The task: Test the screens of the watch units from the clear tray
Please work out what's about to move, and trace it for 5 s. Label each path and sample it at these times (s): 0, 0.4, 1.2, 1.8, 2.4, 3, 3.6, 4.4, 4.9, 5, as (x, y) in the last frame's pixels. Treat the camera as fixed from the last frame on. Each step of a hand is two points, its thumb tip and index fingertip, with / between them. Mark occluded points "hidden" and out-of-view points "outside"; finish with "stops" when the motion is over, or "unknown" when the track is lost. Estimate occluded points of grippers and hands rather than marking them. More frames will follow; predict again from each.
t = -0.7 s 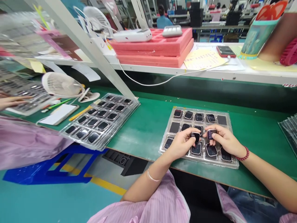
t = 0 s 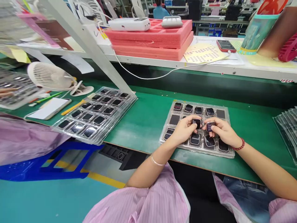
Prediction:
left hand: (198, 126)/(202, 119) (198, 127)/(201, 119) (198, 128)/(200, 118) (198, 128)/(200, 118) (195, 131)/(199, 116) (197, 129)/(200, 117) (201, 127)/(200, 122) (199, 126)/(202, 120) (200, 130)/(202, 122) (201, 130)/(202, 124)

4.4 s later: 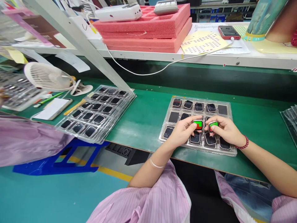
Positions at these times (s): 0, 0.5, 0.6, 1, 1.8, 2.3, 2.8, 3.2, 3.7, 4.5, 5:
square smartwatch unit: (198, 125) (197, 125) (197, 125) (196, 124) (196, 123) (195, 123) (196, 122) (195, 117) (195, 118) (198, 123) (197, 124)
square smartwatch unit: (213, 126) (212, 125) (214, 125) (213, 124) (212, 124) (211, 122) (211, 121) (213, 117) (215, 116) (215, 123) (214, 123)
left hand: (199, 125)/(203, 118) (200, 128)/(202, 120) (201, 128)/(202, 122) (199, 129)/(201, 121) (199, 128)/(201, 117) (199, 129)/(200, 117) (199, 130)/(199, 113) (197, 120)/(198, 114) (199, 124)/(197, 112) (199, 128)/(201, 116) (199, 128)/(201, 118)
right hand: (209, 127)/(206, 123) (209, 129)/(206, 121) (209, 128)/(206, 123) (209, 130)/(205, 122) (210, 128)/(205, 118) (210, 129)/(205, 118) (209, 129)/(205, 114) (217, 118)/(207, 113) (214, 121)/(211, 112) (210, 127)/(207, 119) (210, 127)/(207, 120)

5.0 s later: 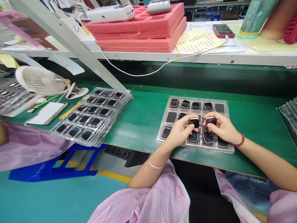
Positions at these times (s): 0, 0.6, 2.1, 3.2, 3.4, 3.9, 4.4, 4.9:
square smartwatch unit: (194, 123) (194, 122) (194, 123) (193, 124) (194, 123) (198, 160) (194, 136) (192, 125)
left hand: (196, 127)/(198, 117) (196, 127)/(198, 117) (195, 129)/(198, 118) (196, 128)/(198, 118) (195, 129)/(198, 118) (184, 174)/(212, 146) unknown
right hand: (207, 125)/(203, 118) (206, 126)/(203, 119) (207, 125)/(202, 120) (207, 128)/(203, 121) (206, 128)/(203, 121) (207, 126)/(204, 119) (218, 114)/(206, 110) unknown

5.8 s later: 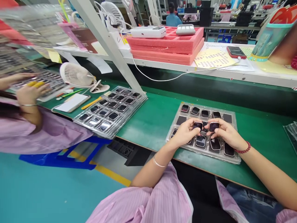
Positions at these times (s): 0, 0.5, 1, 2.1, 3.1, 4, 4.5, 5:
square smartwatch unit: (198, 126) (193, 126) (188, 126) (195, 122) (196, 122) (197, 124) (197, 124) (193, 124)
square smartwatch unit: (214, 127) (221, 127) (232, 127) (209, 125) (208, 124) (209, 124) (208, 123) (210, 125)

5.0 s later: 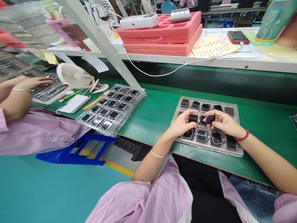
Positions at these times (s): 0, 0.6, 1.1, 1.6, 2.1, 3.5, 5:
square smartwatch unit: (193, 118) (182, 116) (180, 115) stops
square smartwatch unit: (210, 119) (231, 112) stops
square smartwatch unit: hidden (192, 118) (194, 119) (196, 121) (197, 116) (198, 119) (198, 119)
square smartwatch unit: hidden (232, 124) (208, 120) (213, 119) (210, 114) (213, 118) (211, 119)
left hand: (197, 125)/(198, 113) (182, 112)/(183, 111) (199, 121)/(198, 118) (202, 120)/(202, 116) (198, 119)/(199, 107) (202, 122)/(203, 115) (201, 124)/(203, 114)
right hand: (210, 125)/(204, 116) (231, 108)/(230, 106) (205, 122)/(207, 121) (208, 118)/(205, 116) (211, 117)/(206, 106) (210, 120)/(206, 114) (209, 124)/(204, 115)

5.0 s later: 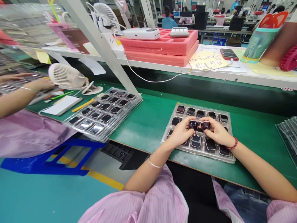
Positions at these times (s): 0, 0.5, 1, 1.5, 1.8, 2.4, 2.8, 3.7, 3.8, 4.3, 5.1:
left hand: (196, 130)/(198, 120) (194, 129)/(197, 123) (194, 123)/(197, 121) (195, 130)/(198, 119) (195, 128)/(198, 122) (196, 128)/(200, 124) (195, 128)/(199, 125) (195, 131)/(197, 121) (196, 131)/(197, 120) (196, 127)/(197, 117) (195, 127)/(198, 120)
right hand: (204, 130)/(200, 121) (205, 130)/(200, 123) (206, 123)/(200, 123) (205, 128)/(201, 119) (205, 126)/(200, 122) (204, 125)/(200, 124) (203, 125)/(200, 125) (205, 130)/(199, 121) stops

